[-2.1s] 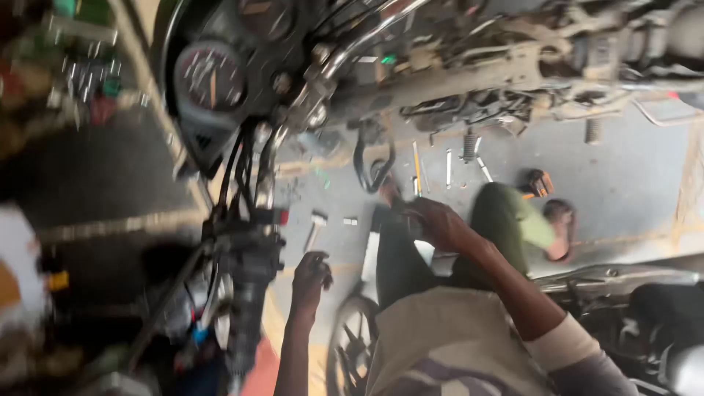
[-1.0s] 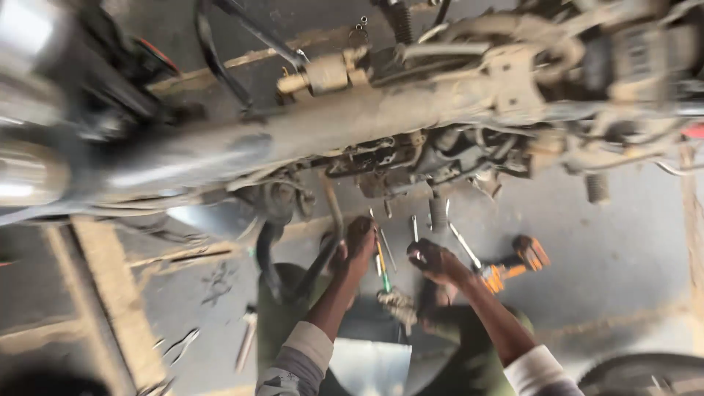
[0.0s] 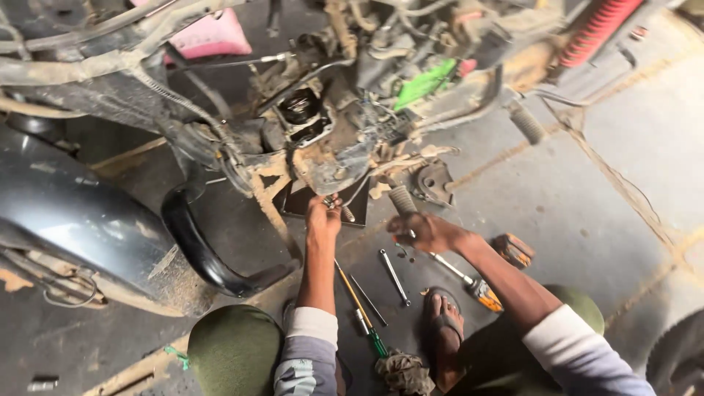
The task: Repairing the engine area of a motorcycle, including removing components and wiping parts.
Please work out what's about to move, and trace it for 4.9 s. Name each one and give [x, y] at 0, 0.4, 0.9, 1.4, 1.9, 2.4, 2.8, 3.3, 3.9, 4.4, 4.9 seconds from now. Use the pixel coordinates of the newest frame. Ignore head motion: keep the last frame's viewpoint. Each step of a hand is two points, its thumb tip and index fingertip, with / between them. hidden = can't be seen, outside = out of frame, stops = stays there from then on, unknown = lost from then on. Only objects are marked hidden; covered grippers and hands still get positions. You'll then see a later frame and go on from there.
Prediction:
bunch of small metal bolts: [329, 202] [337, 201] [345, 249] [364, 246] [358, 257] [388, 227] hidden hidden hidden hidden hidden
left hand: [324, 191]/[326, 189] [329, 188]/[333, 187] [338, 238]/[339, 233] [360, 234]/[356, 230] [353, 244]/[350, 240] [384, 203]/[385, 204] [402, 121]/[388, 104] [399, 95]/[396, 83] [404, 93]/[406, 85] [398, 100]/[399, 87] [396, 104]/[396, 89]
right hand: [399, 241]/[391, 231] [383, 195]/[373, 190] [374, 149]/[372, 138] [387, 133]/[389, 122] [379, 143]/[373, 126] [385, 147]/[385, 129] [384, 147]/[383, 132] [392, 142]/[385, 124] [383, 144]/[386, 124] [382, 145]/[383, 129] [382, 139]/[384, 119]

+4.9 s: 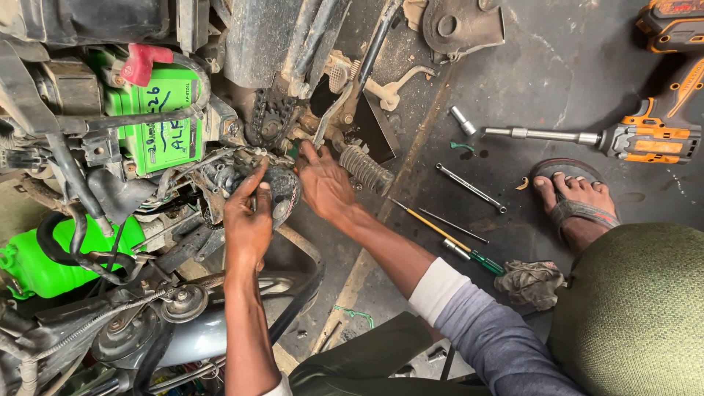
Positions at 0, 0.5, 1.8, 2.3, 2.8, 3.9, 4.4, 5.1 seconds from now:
left hand: [268, 186]/[265, 163] [277, 177]/[271, 148] [285, 192]/[283, 165] [283, 181]/[283, 158] [274, 183]/[277, 155] [307, 258]/[316, 250] [418, 319]/[425, 316] [413, 311]/[416, 308]
right hand: [311, 187]/[304, 164] [315, 191]/[308, 167] [312, 191]/[305, 174] [312, 193]/[309, 185] [313, 180]/[311, 169] [305, 167]/[300, 162] [309, 167]/[301, 159] [308, 171]/[293, 160]

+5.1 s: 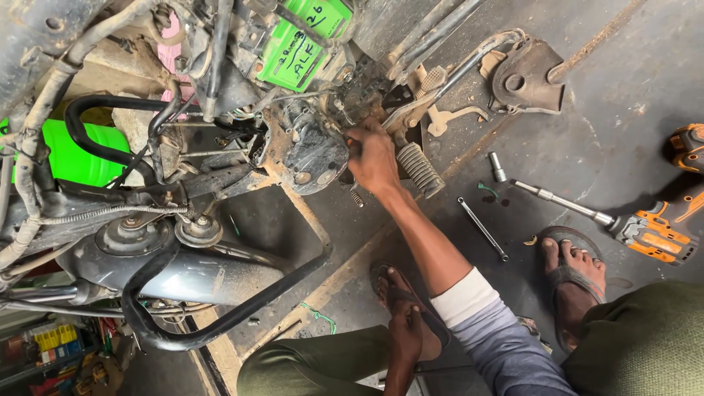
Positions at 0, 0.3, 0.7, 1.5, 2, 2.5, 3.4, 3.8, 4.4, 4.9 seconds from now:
bunch of small metal bolts: hidden hidden [407, 322] [405, 321] [407, 321] [406, 317] [408, 321] [411, 322] [386, 310] [398, 278]
left hand: [415, 308]/[418, 306] [409, 306]/[414, 307] [399, 304]/[405, 304] [398, 303]/[404, 304] [400, 303]/[405, 304] [398, 301]/[404, 302] [400, 303]/[406, 304] [404, 304]/[409, 305] [375, 294]/[381, 283] [390, 264]/[398, 261]
right hand: [360, 146]/[348, 132] [359, 151]/[344, 135] [355, 148]/[341, 131] [357, 149]/[342, 132] [350, 144]/[343, 132] [344, 137]/[334, 121] [341, 136]/[334, 120] [341, 126]/[342, 122] [348, 130]/[348, 121] [392, 113]/[394, 109]

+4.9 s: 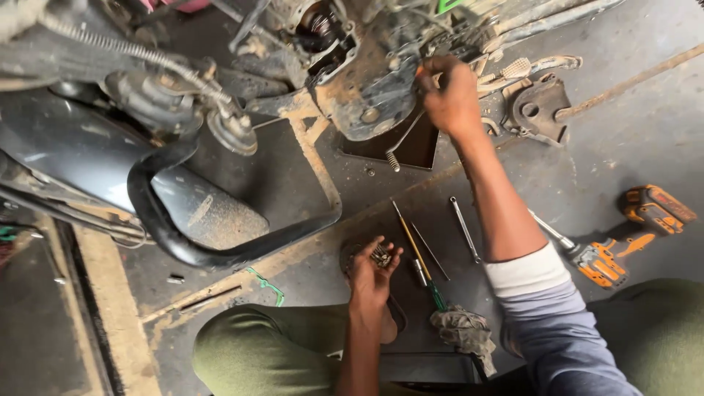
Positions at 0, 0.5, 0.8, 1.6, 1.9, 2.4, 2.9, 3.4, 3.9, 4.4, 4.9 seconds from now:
bunch of small metal bolts: [381, 256] [394, 238] [387, 236] [395, 232] [408, 231] [403, 226] [394, 221] [397, 232] [389, 233] stops
left hand: [375, 241]/[382, 239] [385, 223]/[393, 223] [380, 221]/[385, 222] [386, 216]/[391, 216] [399, 216]/[405, 215] [396, 213]/[401, 210] [388, 209]/[392, 205] [384, 216]/[395, 206] [370, 223]/[383, 218] [368, 215]/[384, 202] [382, 223]/[385, 221]
right hand: [424, 75]/[427, 70] [416, 74]/[415, 67] [426, 72]/[428, 67] [426, 73]/[422, 68] [422, 69]/[421, 61] [417, 67]/[417, 64] [419, 121]/[432, 115] [396, 227]/[399, 216] [399, 225]/[395, 204] [394, 224]/[405, 220] [421, 233]/[411, 224]

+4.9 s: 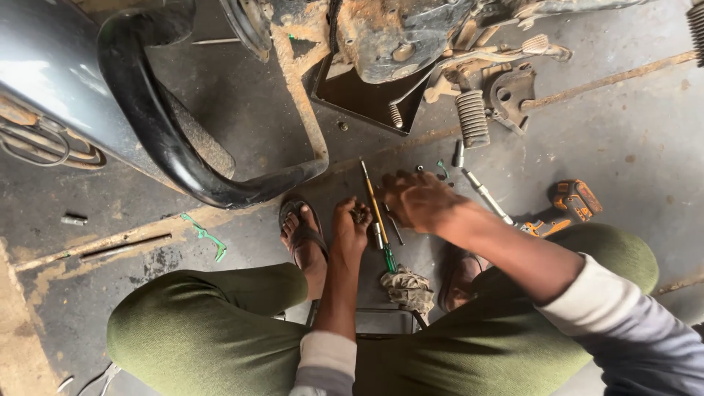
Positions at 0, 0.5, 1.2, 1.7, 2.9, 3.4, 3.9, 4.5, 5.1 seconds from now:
bunch of small metal bolts: [360, 215] hidden hidden [316, 170] [300, 173] stops
left hand: [350, 198]/[354, 196] [304, 165]/[306, 166] [316, 156]/[294, 156] [318, 162]/[304, 160] [389, 68]/[370, 85] [438, 34]/outside [418, 25]/outside [425, 37]/outside [422, 40]/outside
right hand: [409, 213]/[398, 202] [404, 229]/[392, 214] [418, 231]/[394, 207] [401, 220]/[393, 205] [498, 107]/[502, 88] [440, 205]/[434, 184] [489, 44]/[482, 46] outside [444, 54]/[447, 42]

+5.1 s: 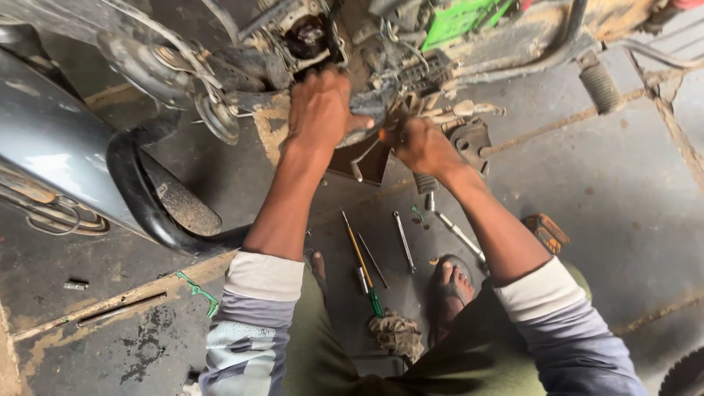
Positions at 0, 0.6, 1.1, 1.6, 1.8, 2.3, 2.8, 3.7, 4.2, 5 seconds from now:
dirty grey rag: [395, 335] [395, 335] [395, 335] [395, 335] [395, 335] [395, 335] [395, 335] hidden hidden [377, 288]
left hand: [370, 127]/[343, 88] [316, 145]/[323, 140] [350, 147]/[350, 144] [345, 156]/[344, 148] [346, 142]/[348, 145] [321, 151]/[327, 146] [304, 176]/[318, 161] [337, 168]/[332, 166] [288, 136]/[283, 138] [319, 179]/[332, 194]
right hand: [388, 135]/[392, 125] [399, 193]/[404, 177] [436, 212]/[430, 189] [387, 163]/[381, 162] [364, 160]/[361, 157] [338, 152]/[336, 132] [357, 162]/[351, 151] [364, 159]/[364, 157] [351, 222]/[346, 201] [389, 279]/[385, 270]

